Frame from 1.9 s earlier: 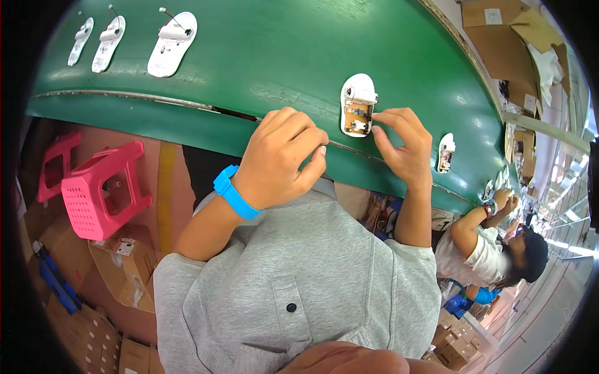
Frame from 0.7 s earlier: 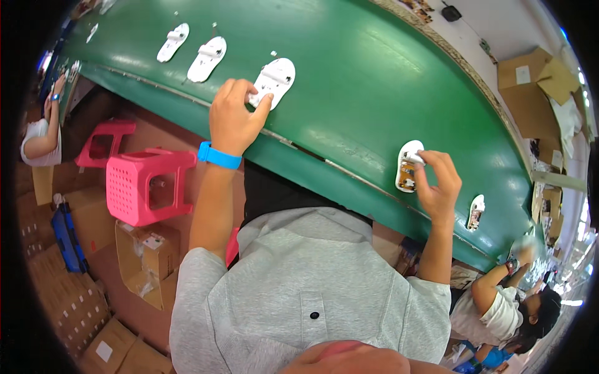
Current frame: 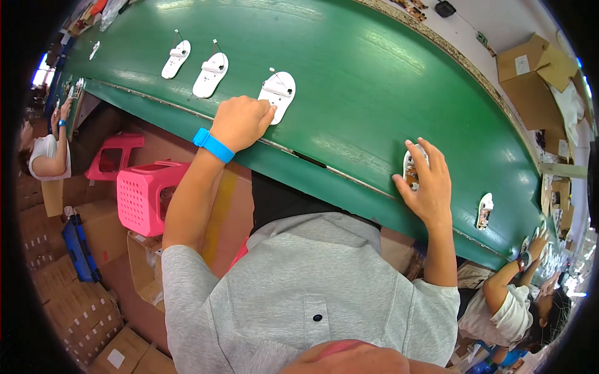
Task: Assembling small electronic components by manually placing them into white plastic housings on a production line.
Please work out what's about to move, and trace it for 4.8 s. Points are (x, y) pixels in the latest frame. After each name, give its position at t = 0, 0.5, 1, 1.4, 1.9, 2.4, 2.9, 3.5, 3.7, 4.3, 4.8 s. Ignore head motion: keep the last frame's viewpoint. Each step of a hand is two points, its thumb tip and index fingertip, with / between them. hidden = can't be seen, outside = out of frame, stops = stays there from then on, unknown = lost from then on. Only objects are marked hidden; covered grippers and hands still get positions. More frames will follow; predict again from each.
white mouse base with fitted circuit board: (413, 168) (450, 175) (465, 191) stops
small brown circuit board: hidden hidden hidden (411, 16) (417, 21) (416, 23) (420, 24) (419, 24) (417, 46) (401, 139) (399, 139)
left hand: (270, 109)/(254, 117) (275, 111)/(258, 121) (261, 107)/(244, 126) (255, 114)/(242, 131) (260, 108)/(249, 125) (263, 108)/(252, 125) (265, 109)/(254, 123) (268, 105)/(258, 119) (266, 107)/(257, 120) (266, 110)/(259, 120) (261, 109)/(260, 113)
right hand: (408, 172)/(409, 146) (445, 175)/(454, 151) (407, 54)/(411, 37) (407, 30)/(415, 21) (421, 32)/(422, 22) (421, 33)/(421, 24) (425, 34)/(425, 24) (431, 41)/(427, 26) (433, 67)/(428, 48) (412, 157)/(409, 145) (411, 156)/(408, 145)

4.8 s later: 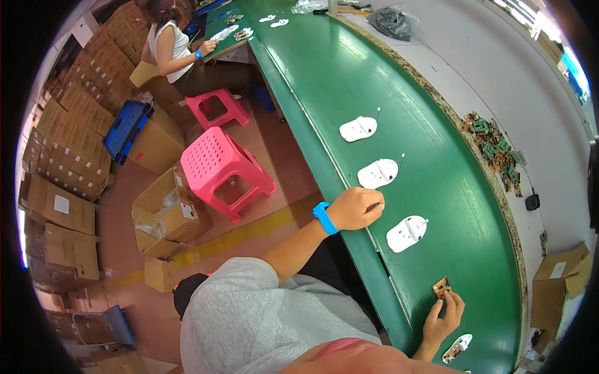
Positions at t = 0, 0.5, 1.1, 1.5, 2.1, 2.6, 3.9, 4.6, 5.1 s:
white plastic mouse base: (407, 234) (407, 234) (407, 234) (418, 242) (414, 246) (410, 244) (418, 252) (420, 254) (420, 257)
small brown circuit board: (442, 288) (442, 294) (442, 294) (442, 294) (442, 291) (442, 289) (442, 302) (444, 300) (421, 275)
left hand: (379, 207)/(376, 208) (381, 209)/(371, 212) (388, 236)/(377, 236) (393, 242)/(379, 237) (393, 237)/(379, 233) (388, 236)/(378, 232) (399, 249)/(386, 247) (397, 256)/(395, 257) (391, 247)/(392, 248)
right hand: (439, 304)/(444, 295) (440, 318)/(435, 331) (453, 308)/(459, 300) (444, 311)/(453, 297) (437, 288)/(447, 287) (436, 289)/(445, 286) (438, 301)/(450, 292) (437, 310)/(455, 294) (414, 288)/(431, 273)

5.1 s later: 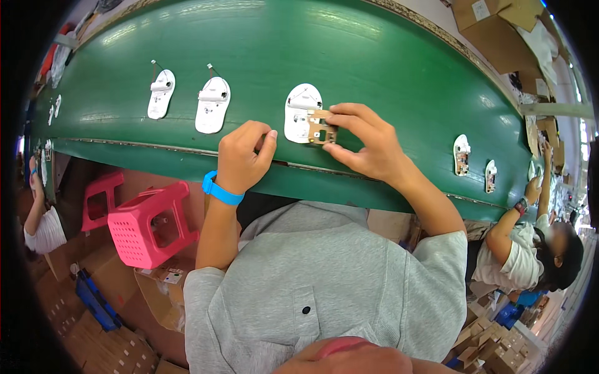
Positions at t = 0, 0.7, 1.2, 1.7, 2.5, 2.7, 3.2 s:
small brown circuit board: (322, 127) (320, 110) (305, 121) (304, 121) stops
left hand: (268, 135)/(269, 135) (278, 132)/(295, 111) (272, 131)/(286, 112) (273, 136)/(285, 123) (279, 147)/(288, 141) (280, 150)/(291, 141) (283, 157)/(297, 141)
right hand: (334, 142)/(331, 115) (329, 126)/(328, 103) (318, 138)/(313, 114) (313, 140)/(308, 117) (314, 141)/(309, 121) (325, 137)/(313, 121) (329, 147)/(314, 134)

